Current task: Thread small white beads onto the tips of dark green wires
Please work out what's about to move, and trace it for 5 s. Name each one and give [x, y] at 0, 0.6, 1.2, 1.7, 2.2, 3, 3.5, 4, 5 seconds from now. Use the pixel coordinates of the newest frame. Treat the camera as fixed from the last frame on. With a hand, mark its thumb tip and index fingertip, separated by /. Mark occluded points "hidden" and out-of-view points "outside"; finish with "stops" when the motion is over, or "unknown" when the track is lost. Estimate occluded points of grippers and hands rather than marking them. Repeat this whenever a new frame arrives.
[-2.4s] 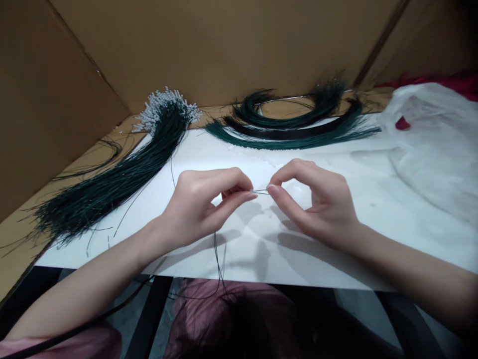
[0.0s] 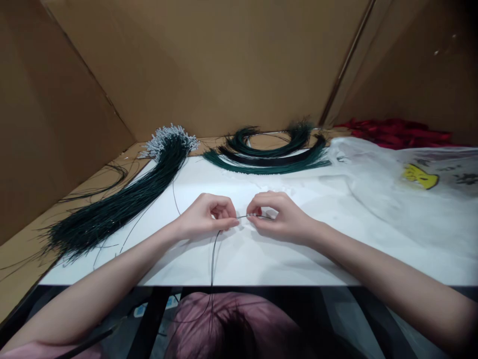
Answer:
dark green wire strand with white beads: [217, 236] [210, 232] [206, 232] [208, 244] [208, 244] [210, 244] [210, 244] [209, 249] [211, 256]
left hand: [241, 224]/[233, 224] [236, 218]/[227, 217] [230, 221]/[221, 219] [248, 220]/[243, 223] [246, 217]/[242, 219] [246, 210]/[242, 213] [247, 211]/[243, 215] [244, 218]/[242, 219] [247, 222]/[244, 224]
right hand: [252, 218]/[253, 222] [256, 210]/[260, 215] [256, 212]/[261, 217] [248, 216]/[249, 222] [252, 210]/[253, 219] [260, 233]/[258, 227] [258, 226]/[259, 228] [255, 224]/[258, 215] [255, 225]/[260, 216]

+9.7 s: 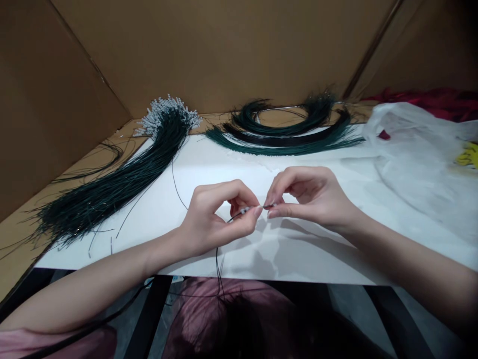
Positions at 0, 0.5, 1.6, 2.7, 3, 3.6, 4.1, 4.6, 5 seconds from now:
dark green wire strand with white beads: [217, 250] [218, 249] [220, 245] [220, 246] [220, 246] [220, 242] [224, 237] [227, 232] [235, 226]
left hand: [259, 212]/[256, 213] [260, 212]/[255, 214] [263, 209]/[253, 214] [263, 212]/[254, 216] [263, 212]/[253, 216] [262, 206]/[252, 209] [263, 206]/[258, 203] [263, 205]/[260, 199] [256, 206]/[250, 212]
right hand: [269, 221]/[275, 205] [269, 223]/[276, 206] [265, 223]/[269, 201] [265, 224]/[275, 209] [265, 222]/[274, 209] [260, 217]/[267, 202] [261, 207]/[268, 198] [269, 191]/[272, 203] [277, 185]/[283, 198]

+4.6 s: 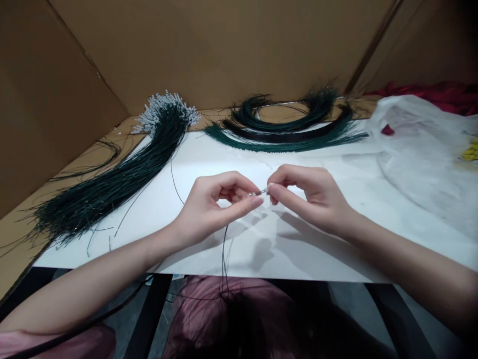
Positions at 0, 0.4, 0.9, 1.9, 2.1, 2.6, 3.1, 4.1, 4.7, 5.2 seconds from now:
dark green wire strand with white beads: [226, 230] [235, 224] [242, 234] [262, 218] [261, 219] [263, 218] [288, 226] [295, 228] [305, 245] [309, 235]
small white bead: hidden hidden hidden hidden hidden hidden hidden hidden [283, 170] [267, 179]
left hand: [264, 203]/[261, 196] [256, 204]/[250, 210] [260, 213]/[254, 220] [255, 187]/[248, 188] [254, 185]/[248, 187] [256, 186]/[248, 191] [256, 190]/[249, 196] [254, 171]/[253, 179] [282, 169]/[281, 170] [271, 174]/[266, 174]
right hand: [270, 189]/[273, 201] [278, 182]/[285, 195] [267, 189]/[273, 196] [255, 199]/[260, 204] [254, 201]/[259, 207] [250, 189]/[253, 199] [254, 196]/[257, 199] [265, 194]/[267, 199] [264, 214]/[266, 216] [269, 198]/[271, 203]

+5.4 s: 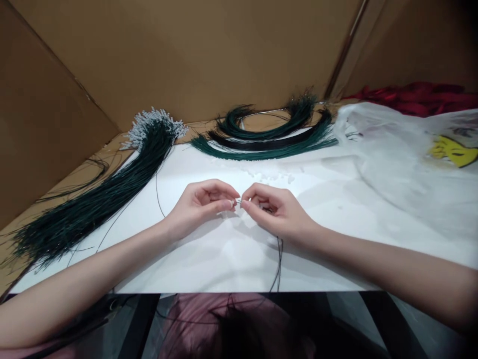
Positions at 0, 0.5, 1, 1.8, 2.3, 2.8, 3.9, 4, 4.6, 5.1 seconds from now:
right hand: [244, 205]/[245, 209] [242, 212]/[245, 215] [242, 213]/[245, 217] [244, 216]/[244, 220] [243, 215]/[242, 218] [245, 215]/[244, 220] [245, 215]/[243, 221] [245, 215]/[243, 221] [245, 215]/[244, 220] [247, 214]/[247, 220]

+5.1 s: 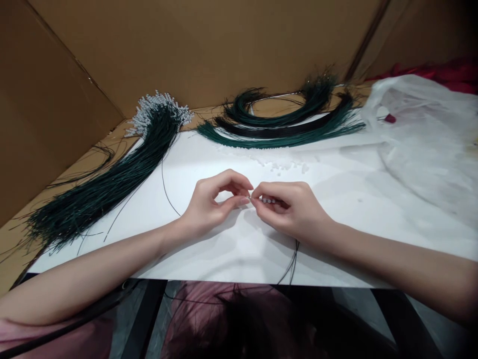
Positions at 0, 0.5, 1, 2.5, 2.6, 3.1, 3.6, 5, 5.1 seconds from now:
dark green wire strand with white beads: [297, 243] [298, 240] [294, 235] [294, 234] [292, 233] [291, 231] [290, 234] [291, 238] [291, 238]
left hand: [252, 200]/[251, 190] [251, 199]/[249, 187] [247, 199]/[249, 184] [247, 203]/[254, 181] [245, 203]/[253, 182] [248, 208]/[251, 181] [248, 203]/[251, 181] [248, 205]/[248, 178] [248, 206]/[248, 178]
right hand: [257, 204]/[258, 210] [256, 201]/[255, 207] [253, 201]/[253, 208] [261, 195]/[257, 194] [260, 195]/[256, 193] [256, 193]/[256, 195] [256, 195]/[256, 196] [258, 197]/[260, 201] [258, 197]/[260, 201]

